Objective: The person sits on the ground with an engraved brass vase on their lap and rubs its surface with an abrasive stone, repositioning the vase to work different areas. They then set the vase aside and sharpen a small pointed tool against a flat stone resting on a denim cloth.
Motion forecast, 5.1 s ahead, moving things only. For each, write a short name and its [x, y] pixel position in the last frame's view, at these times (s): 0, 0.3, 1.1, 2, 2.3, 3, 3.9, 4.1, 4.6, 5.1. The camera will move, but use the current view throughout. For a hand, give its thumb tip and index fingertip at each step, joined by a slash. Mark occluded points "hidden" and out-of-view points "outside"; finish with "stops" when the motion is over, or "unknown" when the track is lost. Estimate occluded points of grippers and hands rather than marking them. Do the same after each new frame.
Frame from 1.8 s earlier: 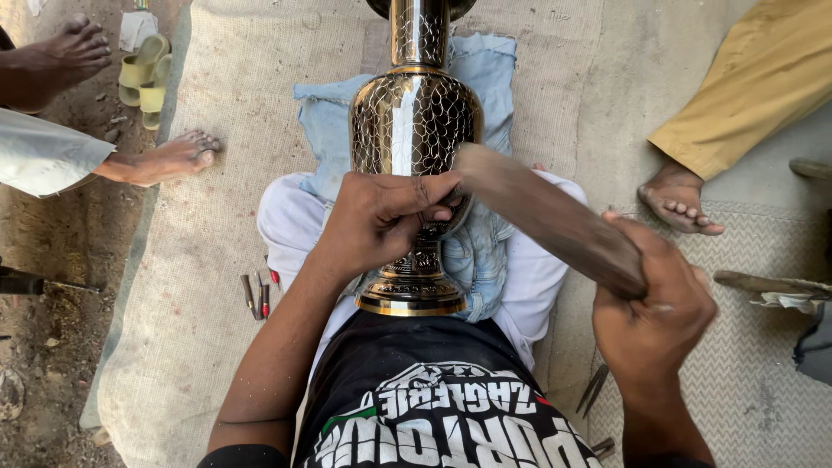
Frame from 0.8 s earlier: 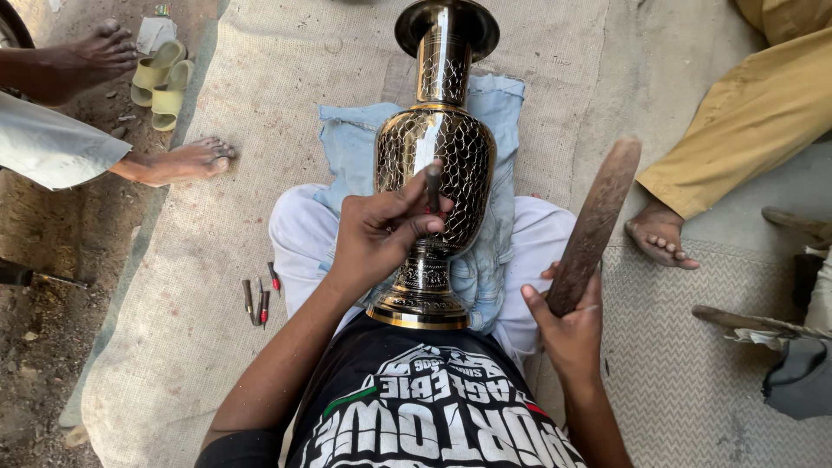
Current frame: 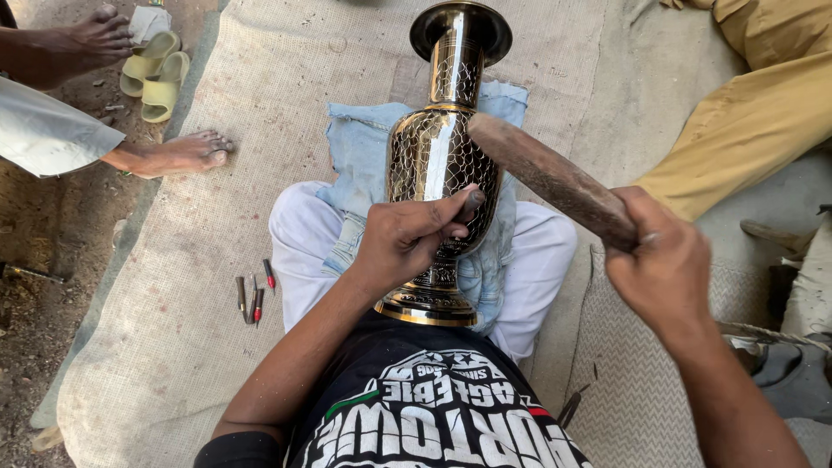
brown wooden striking stick: [556, 182] [552, 182] [544, 196] [640, 121] [536, 208] [566, 190] [692, 59] [586, 109] [526, 186] [574, 150]
small metal engraving chisel: [469, 205] [471, 215] [472, 210] [470, 209] [461, 214] [466, 212] [449, 201] [450, 202] [449, 208] [455, 203]
left hand: [456, 230]/[474, 193] [446, 232]/[476, 198] [445, 227]/[473, 198] [439, 223]/[472, 189] [438, 223]/[473, 192] [433, 224]/[464, 206] [435, 223]/[446, 186] [433, 223]/[447, 185] [433, 225]/[449, 188] [432, 226]/[452, 192]
right hand: [613, 231]/[605, 200] [593, 232]/[605, 189] [614, 247]/[597, 207] [584, 207]/[601, 179] [617, 245]/[608, 210] [608, 227]/[613, 185] [587, 189]/[606, 149] [582, 179]/[589, 151] [620, 201]/[597, 168] [584, 194]/[593, 155]

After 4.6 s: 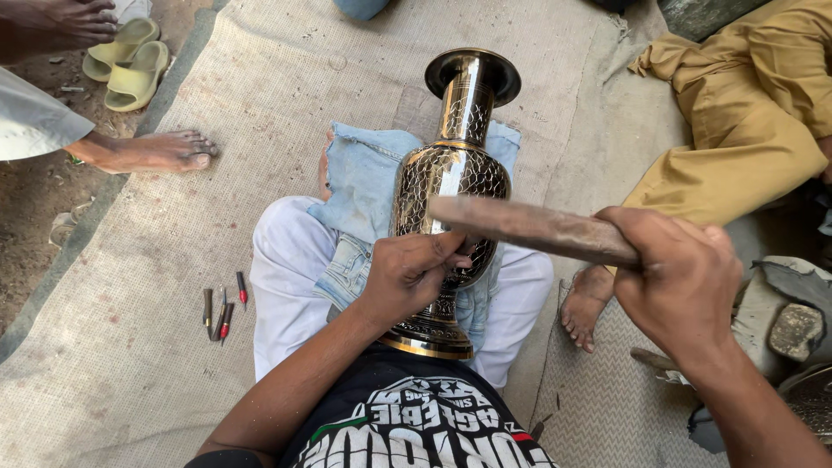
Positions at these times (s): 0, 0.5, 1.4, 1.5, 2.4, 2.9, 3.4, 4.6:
brown wooden striking stick: [539, 230] [593, 204] [638, 198] [539, 230] [512, 216] [536, 203] [564, 182] [504, 211]
right hand: [626, 253]/[610, 221] [598, 244]/[610, 211] [595, 262]/[607, 231] [612, 265]/[597, 234] [611, 226]/[583, 206] [598, 219]/[590, 188] [593, 216]/[600, 182] [595, 246]/[574, 208]

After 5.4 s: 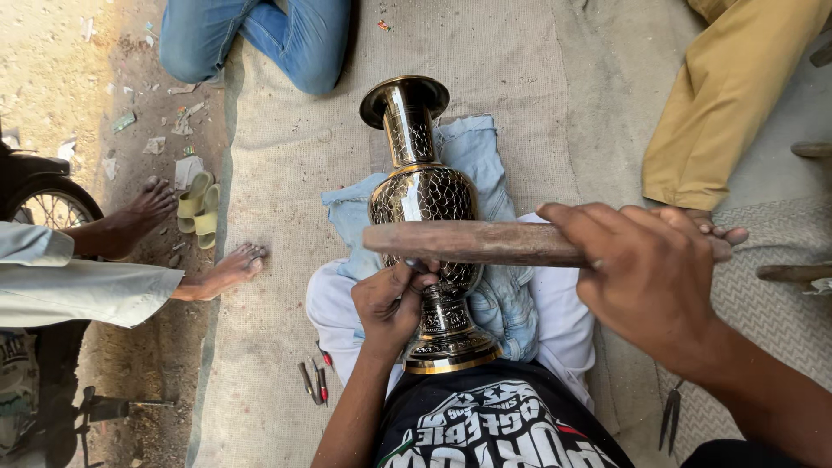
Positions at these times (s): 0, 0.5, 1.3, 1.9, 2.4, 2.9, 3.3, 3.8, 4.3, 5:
brown wooden striking stick: [484, 243] [510, 238] [529, 199] [527, 185] [504, 229] [516, 210] [499, 226] [500, 204] [494, 203] [523, 200]
small metal engraving chisel: [419, 266] [411, 228] [447, 246] [449, 243] [447, 248] [451, 244] [450, 245] [454, 240] stops
left hand: [430, 272]/[428, 257] [427, 255]/[421, 218] [438, 261]/[454, 235] [442, 262]/[456, 235] [435, 258]/[456, 236] [439, 263]/[457, 236] [440, 260]/[459, 231] stops
right hand: [593, 258]/[553, 212] [531, 292]/[547, 273] [571, 254]/[570, 227] [556, 242]/[563, 205] [575, 253]/[555, 229] [556, 251]/[559, 215] [557, 245]/[555, 221] [540, 255]/[538, 223] [537, 237]/[538, 215] [545, 251]/[557, 238]

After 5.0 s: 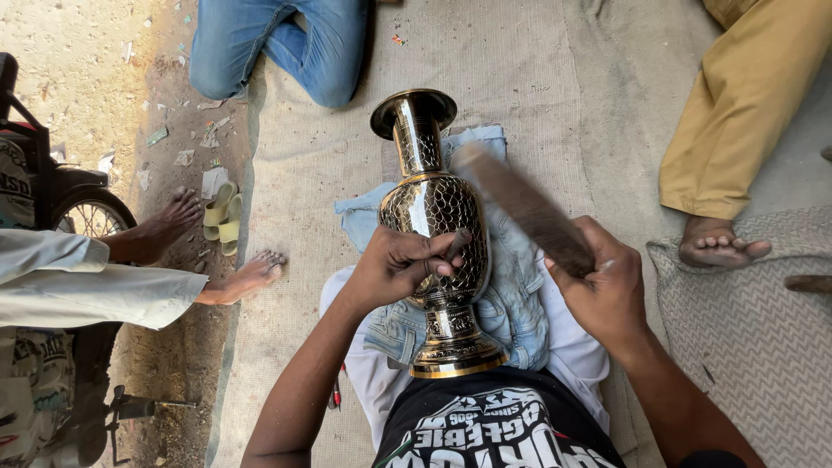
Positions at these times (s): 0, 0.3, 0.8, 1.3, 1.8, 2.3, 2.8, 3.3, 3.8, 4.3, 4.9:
brown wooden striking stick: [525, 208] [563, 222] [507, 234] [514, 223] [542, 244] [503, 213] [452, 168] [435, 106] [455, 166] [437, 163] [445, 185]
small metal engraving chisel: [458, 243] [458, 249] [465, 238] [461, 239] [462, 239] [418, 225] stops
left hand: [446, 265]/[460, 236] [446, 270]/[459, 244] [455, 263]/[470, 228] [453, 262]/[468, 227] [449, 262]/[466, 235] [434, 245]/[417, 214] [429, 243]/[405, 213] stops
right hand: [548, 258]/[559, 245] [546, 261]/[558, 234] [552, 281]/[548, 248] [582, 263]/[561, 221] [579, 290]/[584, 254] [574, 248]/[548, 213] [543, 156]/[506, 145] [501, 166]/[488, 147] [548, 167]/[509, 157] [514, 176]/[490, 153] [534, 182]/[492, 165]

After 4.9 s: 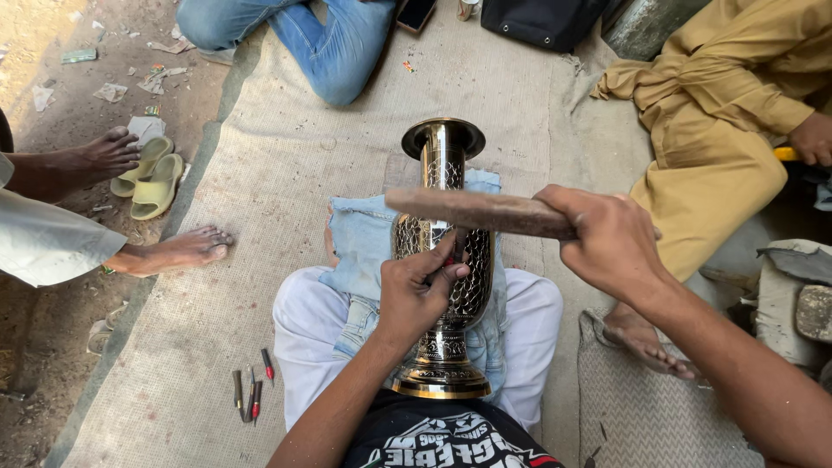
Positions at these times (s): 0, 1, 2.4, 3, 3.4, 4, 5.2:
brown wooden striking stick: [486, 213] [488, 207] [499, 195] [507, 212] [515, 229] [529, 194] [528, 207]
small metal engraving chisel: [458, 246] [460, 243] [461, 240] [463, 242] [472, 232] stops
left hand: [459, 264]/[460, 229] [461, 265]/[463, 230] [460, 267]/[462, 233] [462, 264]/[460, 227] [464, 263]/[473, 223] [467, 263]/[479, 235] [464, 263]/[476, 232]
right hand: [570, 233]/[539, 208] [559, 230]/[538, 207] [559, 236]/[546, 207] [598, 244]/[569, 214] [540, 273]/[559, 256] [555, 254]/[559, 229] [555, 250]/[548, 228]

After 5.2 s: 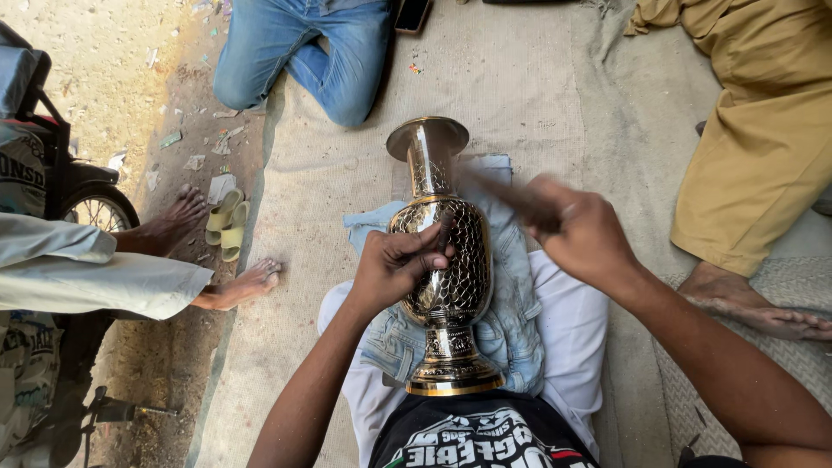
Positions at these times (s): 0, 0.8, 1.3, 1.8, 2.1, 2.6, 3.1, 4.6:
brown wooden striking stick: [501, 190] [502, 178] [513, 149] [506, 214] [511, 214] [519, 221] [542, 208] [537, 125]
right hand: [539, 229]/[525, 207] [521, 225]/[518, 196] [526, 229]/[524, 199] [567, 248]/[548, 226] [554, 266]/[554, 246] [588, 261]/[559, 227] [562, 264]/[569, 250] [514, 219]/[523, 188]

